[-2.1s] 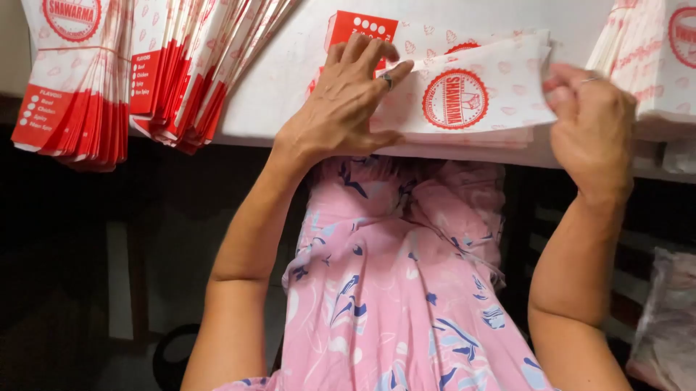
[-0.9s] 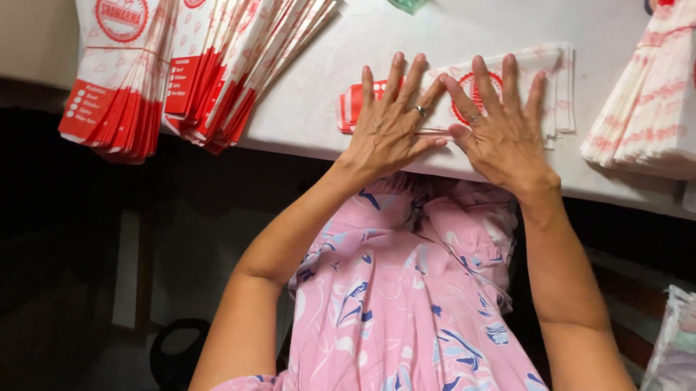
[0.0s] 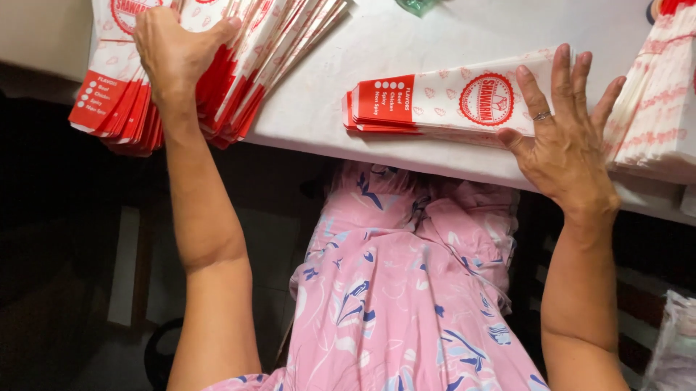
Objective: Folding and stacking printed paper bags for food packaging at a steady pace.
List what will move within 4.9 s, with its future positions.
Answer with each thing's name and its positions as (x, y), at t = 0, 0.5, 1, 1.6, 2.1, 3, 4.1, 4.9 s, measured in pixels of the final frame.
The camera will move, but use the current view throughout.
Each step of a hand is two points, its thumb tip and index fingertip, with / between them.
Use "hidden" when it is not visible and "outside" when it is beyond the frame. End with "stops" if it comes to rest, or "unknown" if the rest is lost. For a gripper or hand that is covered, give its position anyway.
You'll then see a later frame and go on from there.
bunch of nested shawarma bags: (196, 43) (368, 73) (439, 139) (295, 127) (372, 147) (382, 157) (391, 162) (335, 158)
red and white shawarma bag: hidden hidden hidden (486, 103) (478, 90) (478, 90) hidden hidden
red and white shawarma bag: hidden hidden hidden hidden hidden (510, 140) (466, 83) hidden
red and white shawarma bag: hidden hidden hidden hidden hidden hidden (496, 147) (492, 122)
left hand: (239, 22)/(182, 40) (316, 121)/(312, 52) (388, 194)/(387, 117) (266, 187)/(250, 122) (327, 206)/(328, 133) (334, 207)/(333, 139) (347, 209)/(347, 139) (306, 199)/(301, 142)
right hand: (496, 137)/(518, 66) (598, 71)/(572, 29) (510, 114)/(523, 104) (568, 94)/(576, 93) (529, 101)/(535, 98) (527, 111)/(543, 100) (497, 123)/(496, 126) (563, 80)/(566, 86)

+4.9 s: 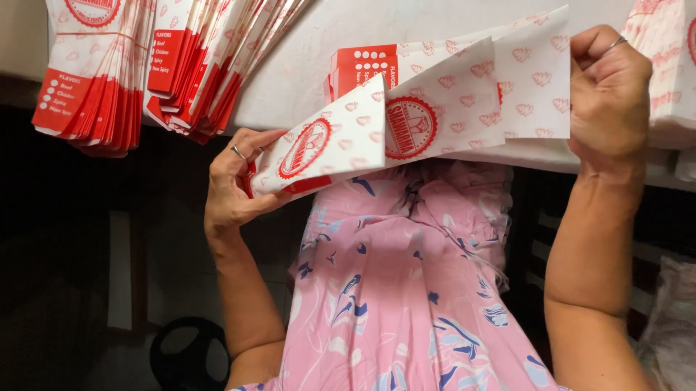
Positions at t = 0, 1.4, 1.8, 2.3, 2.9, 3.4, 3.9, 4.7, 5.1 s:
bunch of nested shawarma bags: (318, 147) (357, 141) (367, 139) (368, 145) (239, 132) (337, 134) (358, 141) (259, 125) (366, 141)
red and white shawarma bag: hidden (466, 100) (468, 106) (470, 112) (470, 66) (465, 64) (465, 64) hidden hidden
red and white shawarma bag: hidden hidden hidden hidden hidden hidden (466, 116) (463, 81) (463, 81)
left hand: (290, 192)/(280, 132) (324, 197)/(306, 120) (329, 179)/(320, 122) (337, 181)/(324, 129) (226, 182)/(191, 145) (299, 185)/(281, 133) (328, 178)/(318, 129) (224, 208)/(209, 137) (326, 201)/(328, 129)
right hand: (549, 48)/(553, 55) (480, 92)/(492, 80) (495, 82)/(485, 84) (482, 100)/(488, 90) (578, 45)/(597, 36) (529, 58)/(537, 51) (472, 120)/(476, 98) (604, 58)/(591, 44) (508, 74)/(475, 78)

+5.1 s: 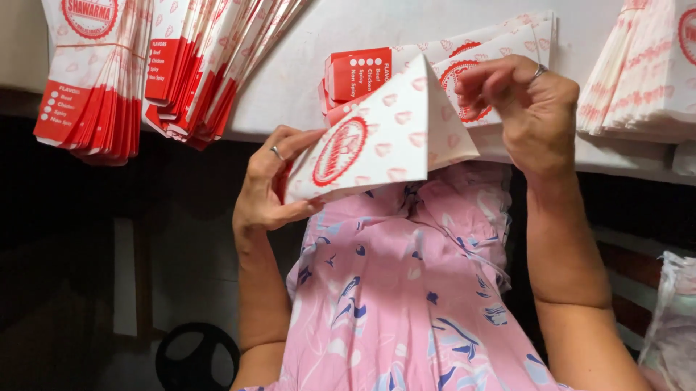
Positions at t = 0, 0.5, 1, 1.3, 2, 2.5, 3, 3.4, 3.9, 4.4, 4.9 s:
bunch of nested shawarma bags: (357, 143) (385, 154) (345, 159) (317, 156) (227, 90) (375, 75) (400, 61) (395, 41) (402, 42) (272, 43) (414, 71)
red and white shawarma bag: hidden hidden (457, 131) (440, 130) (504, 64) (451, 87) (521, 73) (488, 77) (463, 79) (463, 79) hidden
red and white shawarma bag: hidden hidden hidden hidden (665, 83) (584, 79) (672, 95) (631, 82) (602, 65) (574, 48) (474, 97)
left hand: (319, 204)/(320, 133) (344, 201)/(337, 131) (316, 199)/(305, 140) (299, 192)/(287, 141) (199, 156)/(171, 85) (379, 150)/(405, 117) (407, 117)/(425, 95) (404, 94)/(416, 73) (413, 83)/(425, 55) (288, 117)/(274, 78) (359, 120)/(353, 66)
right hand: (493, 74)/(463, 79) (467, 106)/(464, 101) (478, 86)/(484, 83) (511, 61)/(514, 57) (629, 60)/(659, 29) (577, 47)/(587, 48) (674, 65)/(686, 69) (633, 45)/(641, 52) unknown

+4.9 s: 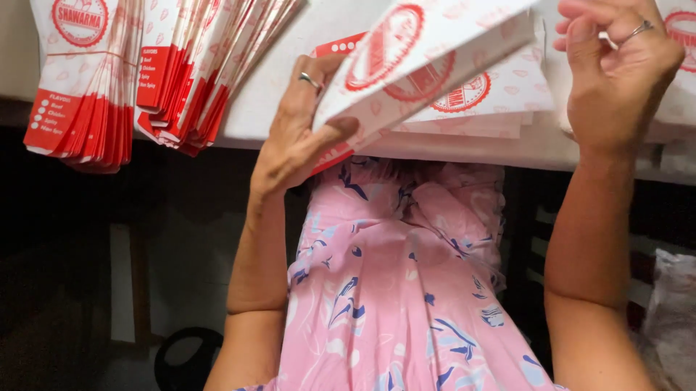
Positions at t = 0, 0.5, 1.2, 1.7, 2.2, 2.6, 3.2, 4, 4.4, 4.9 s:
stack of red and white shawarma bags: (446, 109) (446, 109) (446, 109) (446, 109) (421, 69) (422, 73) stops
bunch of nested shawarma bags: (408, 71) (432, 97) (205, 48) hidden hidden hidden hidden hidden hidden hidden
bunch of nested shawarma bags: hidden hidden hidden hidden hidden hidden hidden hidden (152, 41) (306, 44)
red and white shawarma bag: hidden (542, 76) (439, 81) (443, 81) (426, 68) (428, 75) (436, 84) stops
left hand: (353, 120)/(348, 66) (377, 164)/(358, 83) (220, 116)/(163, 63) (424, 148)/(423, 31) (401, 110)/(402, 16) (380, 112)/(416, 28) (436, 125)/(421, 51) (239, 27)/(225, 13) (184, 10)/outside (280, 110)/(249, 39)
right hand: (579, 19)/(560, 14) (507, 59)/(541, 38) (523, 86)/(521, 77) (594, 48)/(581, 29) (450, 117)/(402, 10) (465, 135)/(419, 25) (438, 123)/(428, 42) (468, 101)/(487, 31) (486, 105)/(495, 32) (549, 8)/outside

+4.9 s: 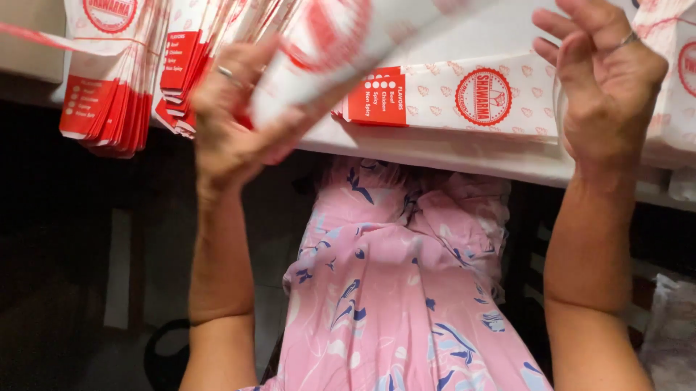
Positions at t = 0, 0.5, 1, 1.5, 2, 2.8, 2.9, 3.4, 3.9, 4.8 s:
bunch of nested shawarma bags: (332, 49) (426, 120) (314, 129) (255, 122) (397, 156) (305, 164) (300, 162) (395, 152) (321, 147) (396, 147)
red and white shawarma bag: hidden hidden (487, 84) (466, 79) (466, 79) hidden hidden hidden hidden hidden
red and white shawarma bag: hidden hidden hidden hidden (483, 138) (464, 111) (464, 110) (442, 66) hidden hidden
red and white shawarma bag: hidden hidden hidden hidden hidden hidden hidden (498, 113) (526, 65) (467, 73)
left hand: (301, 110)/(277, 40) (370, 184)/(363, 109) (284, 191)/(264, 134) (253, 206)/(240, 168) (354, 216)/(354, 152) (273, 216)/(265, 159) (270, 214)/(262, 154) (348, 201)/(346, 129) (315, 194)/(294, 141) (358, 219)/(352, 142)
right hand: (568, 32)/(558, 6) (511, 88)/(524, 70) (569, 68)/(583, 65) (630, 88)/(613, 55) (480, 122)/(491, 115) (563, 69)/(585, 64) (575, 71)/(589, 64) (512, 97)/(521, 94) (661, 35)/(664, 28) (534, 94)/(504, 74)

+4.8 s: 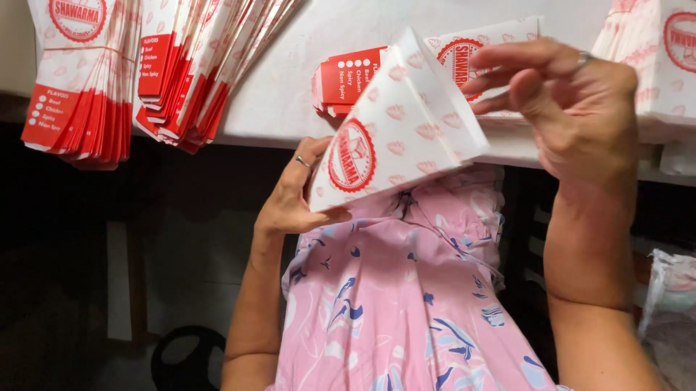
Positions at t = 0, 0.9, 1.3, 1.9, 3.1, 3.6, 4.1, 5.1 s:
bunch of nested shawarma bags: (381, 141) (226, 144) (322, 140) (374, 154) (259, 73) (259, 73) (259, 73) (253, 65)
red and white shawarma bag: hidden (453, 71) (441, 93) (441, 93) hidden hidden hidden hidden
red and white shawarma bag: hidden hidden hidden (468, 127) (454, 88) (447, 89) hidden hidden
red and white shawarma bag: hidden hidden hidden hidden hidden hidden (513, 61) (425, 73)
left hand: (348, 217)/(336, 138) (188, 224)/(187, 147) (262, 210)/(279, 143) (331, 200)/(338, 136) (398, 129)/(390, 50) (421, 125)/(416, 96) (390, 141)/(378, 16) (281, 102)/(223, 61)
right hand: (514, 78)/(484, 59) (554, 51)/(557, 41) (562, 38)/(549, 33) (473, 116)/(484, 87) (554, 77)/(568, 69) unknown

